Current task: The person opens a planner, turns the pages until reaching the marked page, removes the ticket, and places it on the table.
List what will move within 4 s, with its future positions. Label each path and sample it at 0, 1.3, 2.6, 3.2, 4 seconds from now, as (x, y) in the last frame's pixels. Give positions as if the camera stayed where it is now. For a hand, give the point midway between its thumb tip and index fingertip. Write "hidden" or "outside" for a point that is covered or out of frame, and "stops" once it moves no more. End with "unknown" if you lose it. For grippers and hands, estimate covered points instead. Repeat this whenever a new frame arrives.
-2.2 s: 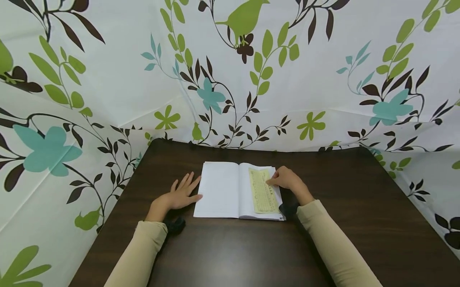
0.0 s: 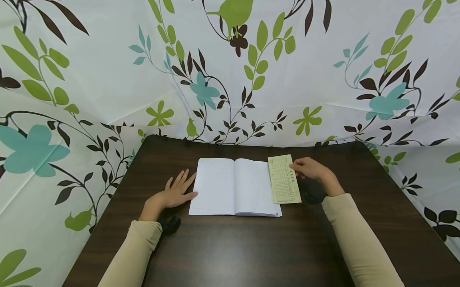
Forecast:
pale yellow paper ticket: (284, 179) (303, 184) (301, 183) (304, 178) (304, 178)
right hand: (292, 171) (313, 178) (309, 169) (281, 166) (272, 177)

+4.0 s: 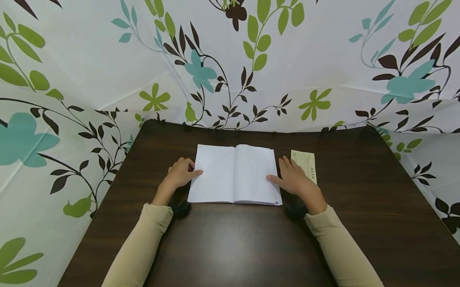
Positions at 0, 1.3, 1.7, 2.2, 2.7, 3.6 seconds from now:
planner notebook with light blue cover and white pages: (235, 175) (235, 175) (238, 175) (246, 174) (259, 176) (256, 178)
left hand: (194, 171) (192, 170) (197, 164) (218, 157) (261, 160) (276, 183)

